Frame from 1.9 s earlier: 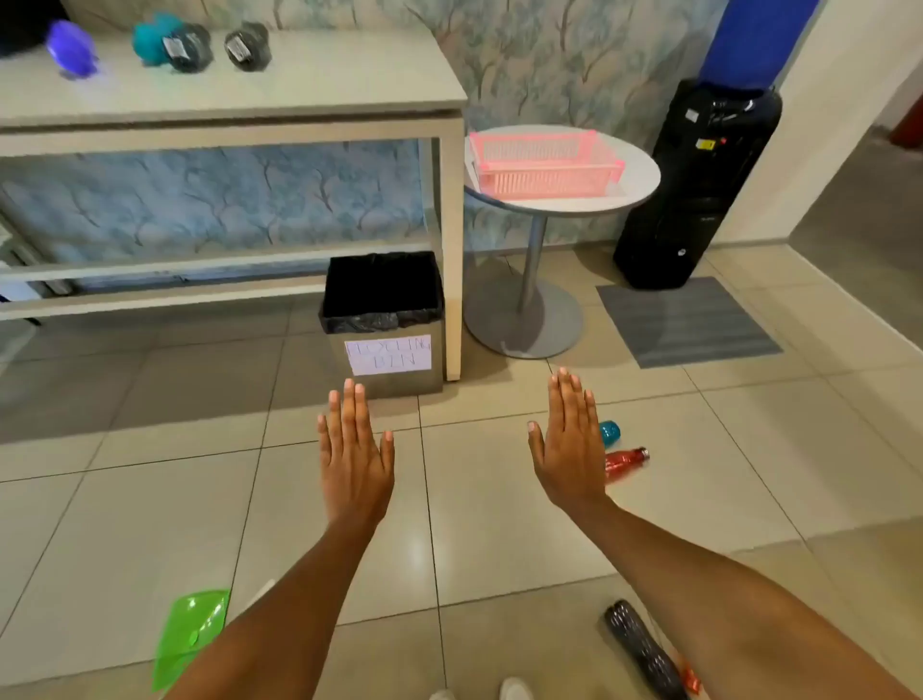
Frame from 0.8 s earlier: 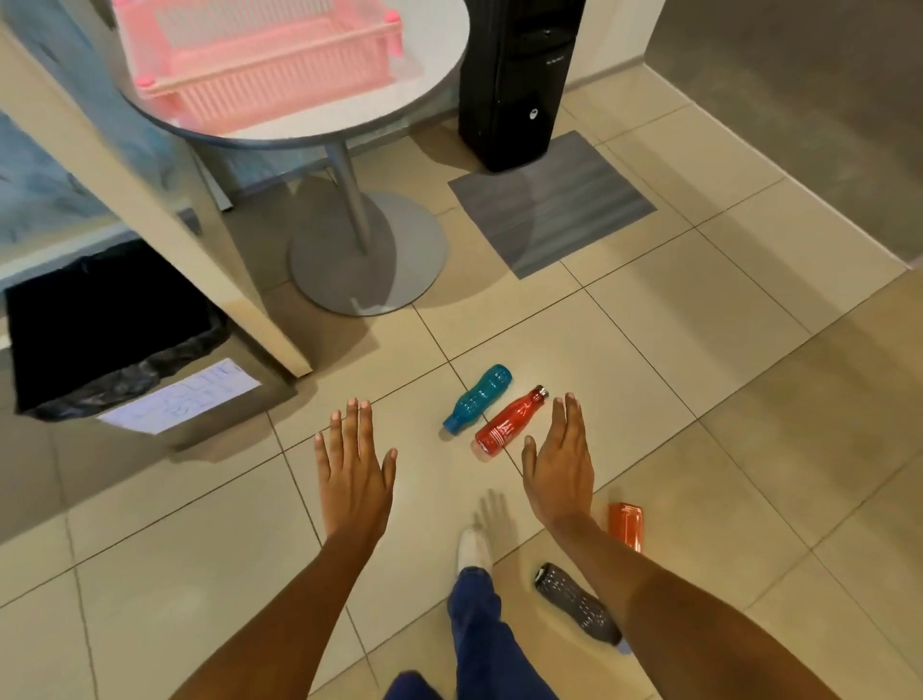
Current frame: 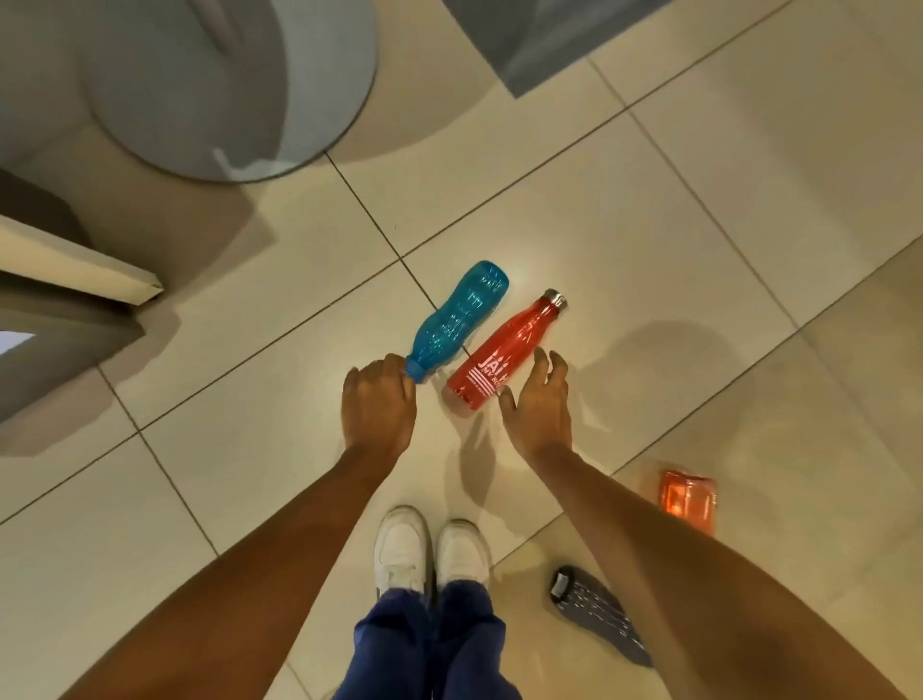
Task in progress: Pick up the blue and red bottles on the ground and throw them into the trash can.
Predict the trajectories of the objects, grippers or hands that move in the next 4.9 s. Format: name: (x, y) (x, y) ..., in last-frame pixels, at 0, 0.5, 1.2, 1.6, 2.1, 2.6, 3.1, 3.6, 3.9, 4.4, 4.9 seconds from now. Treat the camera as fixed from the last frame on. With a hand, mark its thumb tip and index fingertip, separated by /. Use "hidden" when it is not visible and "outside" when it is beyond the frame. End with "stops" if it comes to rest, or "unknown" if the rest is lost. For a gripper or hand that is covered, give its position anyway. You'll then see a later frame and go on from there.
blue plastic bottle: (457, 318) (460, 315) (423, 371) (47, 487) hidden hidden hidden outside outside outside outside
red bottle with silver cap: (505, 351) (506, 351) (521, 386) (394, 409) hidden hidden hidden outside outside outside outside
left hand: (400, 380)/(398, 373) (438, 371)/(419, 345) (407, 440)/(388, 417) outside/(9, 642) unknown
right hand: (499, 385)/(539, 347) (471, 365)/(529, 355) (480, 411)/(565, 381) (305, 551)/(493, 355) unknown

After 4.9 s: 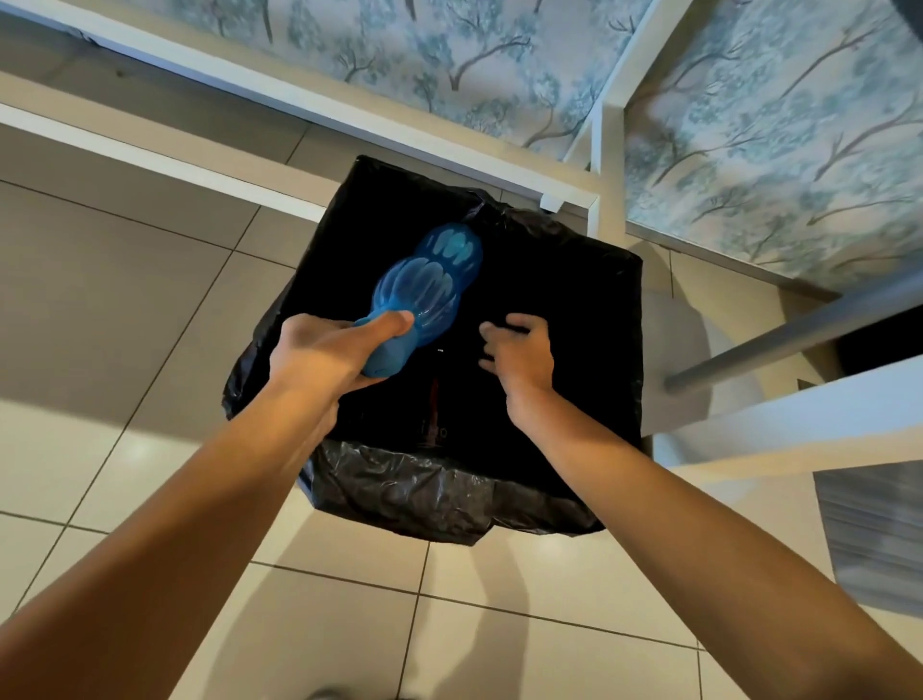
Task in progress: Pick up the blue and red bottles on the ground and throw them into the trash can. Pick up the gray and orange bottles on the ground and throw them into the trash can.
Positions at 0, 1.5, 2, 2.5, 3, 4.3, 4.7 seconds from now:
left hand: (413, 312)/(380, 328) (285, 352)/(292, 305) (277, 340)/(276, 306) (263, 354)/(271, 302) (372, 460)/(397, 454) outside outside
right hand: (486, 320)/(507, 319) (448, 389)/(411, 347) (435, 416)/(408, 396) (421, 359)/(417, 343) (547, 419)/(545, 420) outside outside

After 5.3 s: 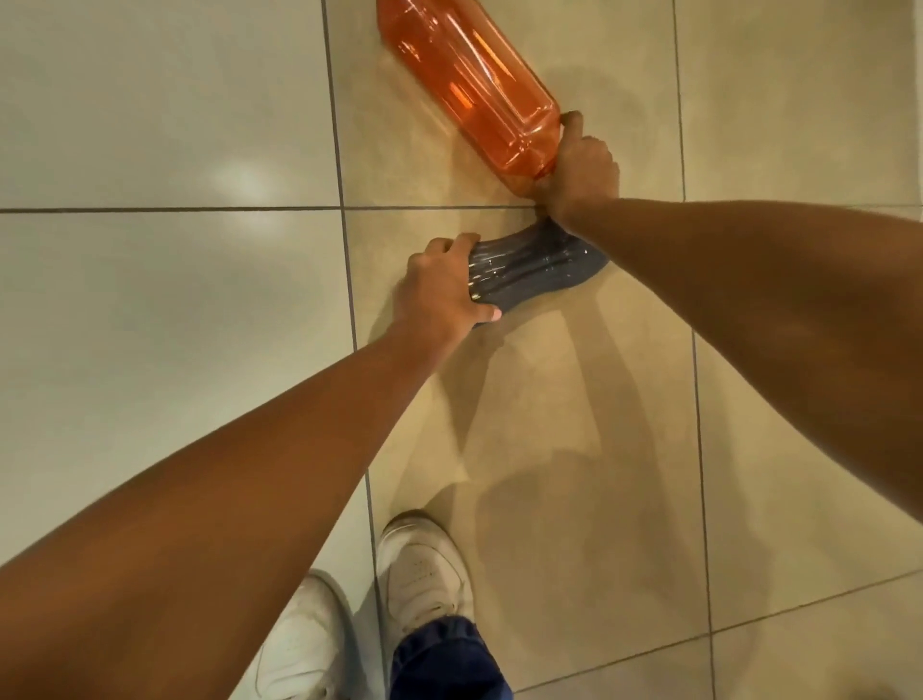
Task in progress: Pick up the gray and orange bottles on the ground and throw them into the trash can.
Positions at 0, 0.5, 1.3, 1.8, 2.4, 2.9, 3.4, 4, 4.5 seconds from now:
gray plastic bottle: (526, 267) (441, 263) hidden hidden hidden hidden hidden hidden hidden
orange plastic bottle: (473, 89) (486, 9) hidden hidden hidden hidden hidden hidden hidden
left hand: (501, 315)/(474, 239) (417, 344)/(372, 262) unknown
right hand: (520, 174)/(566, 113) (541, 154)/(583, 99) unknown

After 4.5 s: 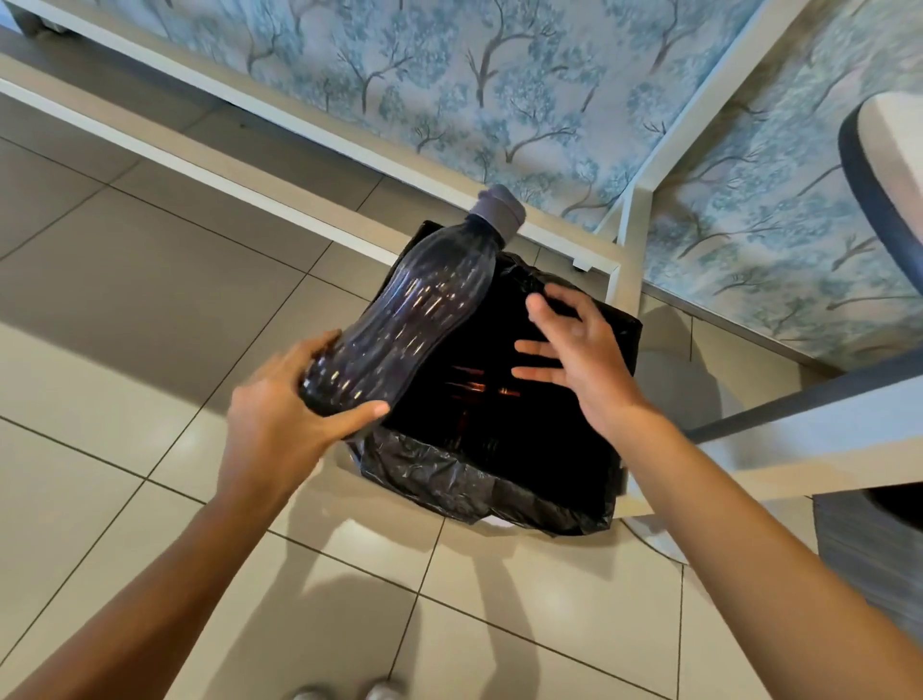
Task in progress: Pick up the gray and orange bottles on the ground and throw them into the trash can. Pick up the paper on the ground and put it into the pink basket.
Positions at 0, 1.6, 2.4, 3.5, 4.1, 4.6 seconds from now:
gray plastic bottle: (414, 310) (439, 398) (439, 398) hidden hidden hidden
left hand: (387, 407)/(342, 332) (307, 406)/(323, 387) (322, 376)/(331, 372) unknown
right hand: (531, 302)/(541, 291) (538, 407)/(524, 401) (516, 355)/(515, 359) unknown

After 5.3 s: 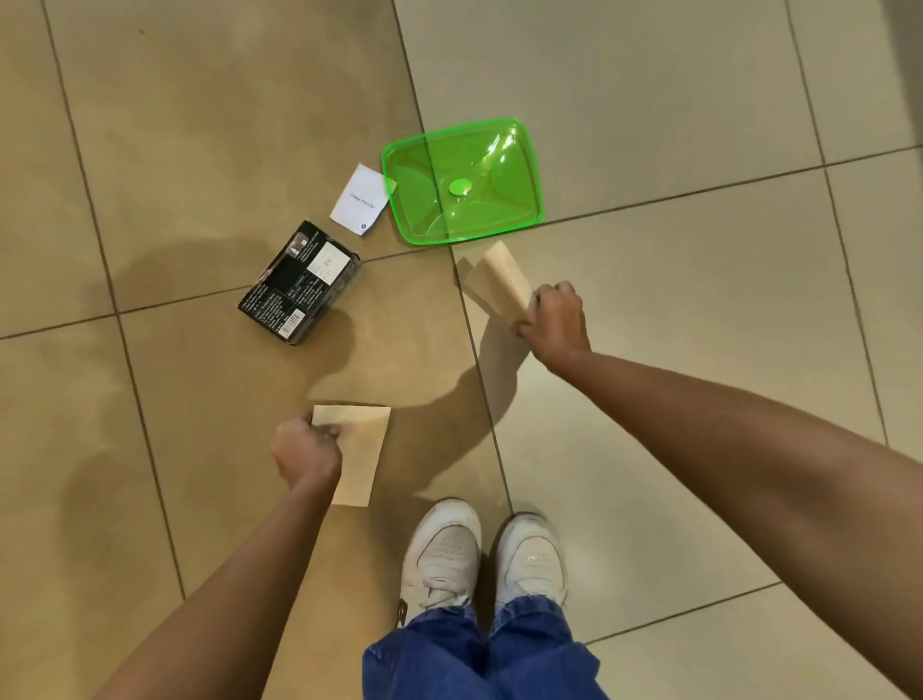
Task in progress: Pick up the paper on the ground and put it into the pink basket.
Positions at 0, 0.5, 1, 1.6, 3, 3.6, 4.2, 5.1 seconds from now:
tan sheet of paper: (499, 284) (687, 172) hidden hidden hidden hidden hidden hidden
tan sheet of paper: (350, 453) (420, 296) hidden hidden hidden hidden hidden hidden
left hand: (330, 429)/(319, 421) (334, 272)/(317, 262) unknown
right hand: (517, 323)/(535, 303) (762, 137)/(796, 178) unknown

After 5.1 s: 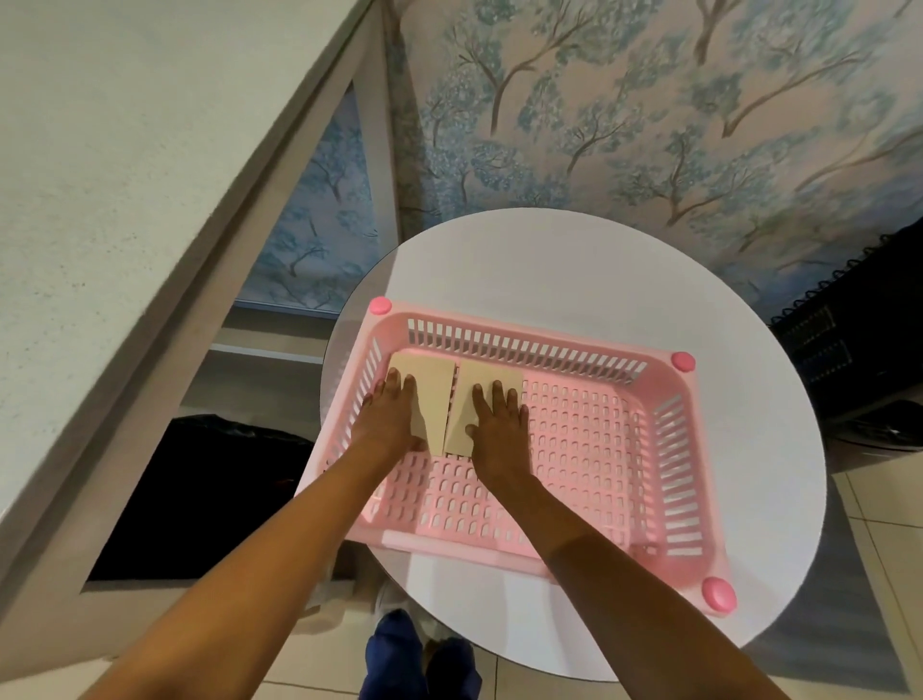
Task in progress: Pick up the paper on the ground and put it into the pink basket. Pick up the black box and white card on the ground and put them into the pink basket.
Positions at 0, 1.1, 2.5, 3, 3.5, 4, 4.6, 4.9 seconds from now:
tan sheet of paper: (483, 406) (467, 536) hidden hidden hidden hidden hidden hidden
tan sheet of paper: (420, 400) (356, 540) hidden hidden hidden hidden hidden hidden
left hand: (422, 441)/(406, 372) (223, 620)/(249, 603) unknown
right hand: (474, 420)/(481, 379) (382, 539)/(380, 520) outside outside outside outside outside outside

